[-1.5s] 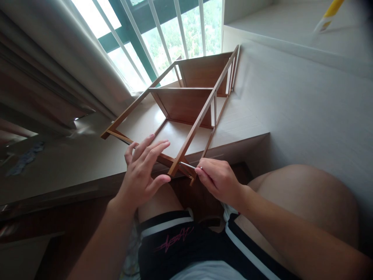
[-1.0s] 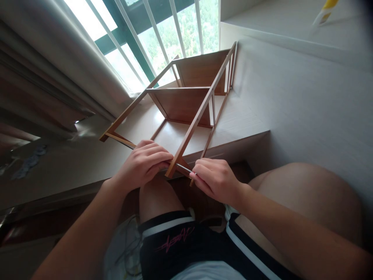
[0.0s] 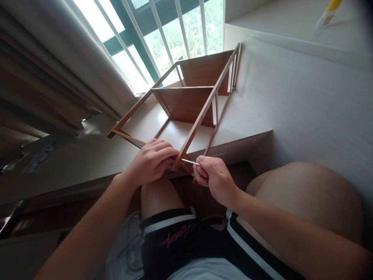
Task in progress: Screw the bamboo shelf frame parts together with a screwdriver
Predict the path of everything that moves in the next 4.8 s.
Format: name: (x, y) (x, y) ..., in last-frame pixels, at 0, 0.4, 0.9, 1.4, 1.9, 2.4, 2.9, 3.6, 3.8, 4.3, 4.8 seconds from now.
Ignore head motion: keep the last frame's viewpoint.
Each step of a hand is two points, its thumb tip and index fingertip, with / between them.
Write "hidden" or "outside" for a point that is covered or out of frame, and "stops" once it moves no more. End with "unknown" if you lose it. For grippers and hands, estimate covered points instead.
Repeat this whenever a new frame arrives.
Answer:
small metal screwdriver: (192, 163) (194, 163) (203, 158) (194, 164) (192, 165) stops
right hand: (199, 157)/(207, 178) (200, 159)/(206, 179) (210, 155)/(218, 175) (197, 168)/(204, 177) (195, 172)/(201, 176) (196, 166)/(203, 173) (199, 159)/(205, 176) (198, 165)/(204, 174) (196, 166)/(201, 173) (195, 168)/(201, 170) (196, 162)/(203, 175)

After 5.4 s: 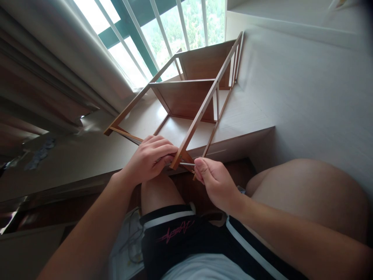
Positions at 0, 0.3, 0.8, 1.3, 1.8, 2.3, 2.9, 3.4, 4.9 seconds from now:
bamboo shelf frame: (185, 101) (184, 102) (183, 101) (183, 102) (182, 103) (175, 103) (167, 109) (165, 113) (150, 120)
right hand: (196, 161)/(201, 180) (193, 162)/(200, 172) (193, 163)/(200, 169) (191, 163)/(201, 166) (191, 163)/(200, 169) (193, 160)/(203, 177) (188, 165)/(197, 171) (188, 168)/(199, 164) (198, 160)/(206, 164)

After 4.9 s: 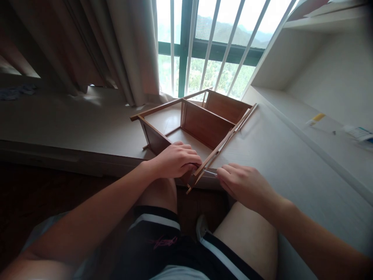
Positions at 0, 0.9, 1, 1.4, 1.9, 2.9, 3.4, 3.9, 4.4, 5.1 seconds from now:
small metal screwdriver: (213, 173) (212, 175) (211, 175) (209, 176) stops
left hand: (195, 166)/(200, 168) (198, 168)/(204, 163) (200, 175)/(209, 160) (201, 179)/(211, 161) stops
right hand: (220, 177)/(225, 183) (217, 179)/(222, 185) (216, 180)/(220, 186) (209, 180)/(216, 192) (211, 180)/(219, 189) (210, 179)/(217, 189) (209, 179)/(216, 190) (206, 179)/(218, 191) (206, 175)/(219, 189) (212, 174)/(221, 190)

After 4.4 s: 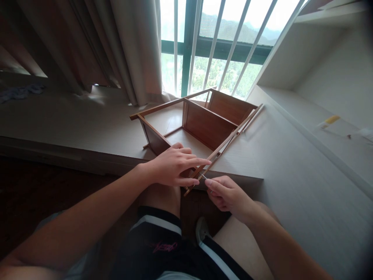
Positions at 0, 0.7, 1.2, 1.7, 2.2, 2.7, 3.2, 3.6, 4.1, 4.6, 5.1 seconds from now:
right hand: (206, 180)/(219, 195) (212, 179)/(222, 196) (215, 182)/(220, 201) (213, 179)/(215, 197) (217, 181)/(211, 196) (211, 187)/(212, 198) (212, 181)/(212, 199) (208, 184)/(212, 200) (213, 181)/(218, 195) stops

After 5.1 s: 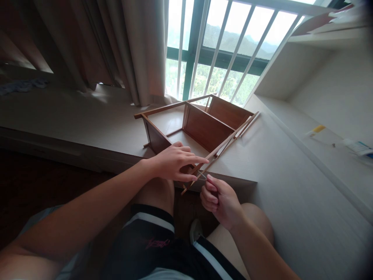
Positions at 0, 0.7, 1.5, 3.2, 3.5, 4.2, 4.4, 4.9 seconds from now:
small dark screw: (334, 145) (334, 145) (334, 145) hidden hidden hidden (217, 182) (194, 193)
right hand: (209, 176)/(215, 192) (208, 174)/(210, 191) (207, 177)/(214, 193) (336, 142)/(339, 145) (335, 143)/(341, 145) unknown

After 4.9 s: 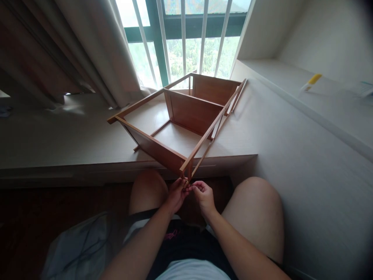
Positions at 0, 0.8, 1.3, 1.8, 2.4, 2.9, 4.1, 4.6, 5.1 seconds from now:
right hand: (193, 186)/(194, 185) (191, 184)/(191, 184) (192, 182)/(190, 188) (195, 194)/(189, 189) (199, 199)/(194, 198) (196, 190)/(194, 193) (200, 193)/(199, 193) (200, 195)/(198, 195) (202, 188)/(201, 187)

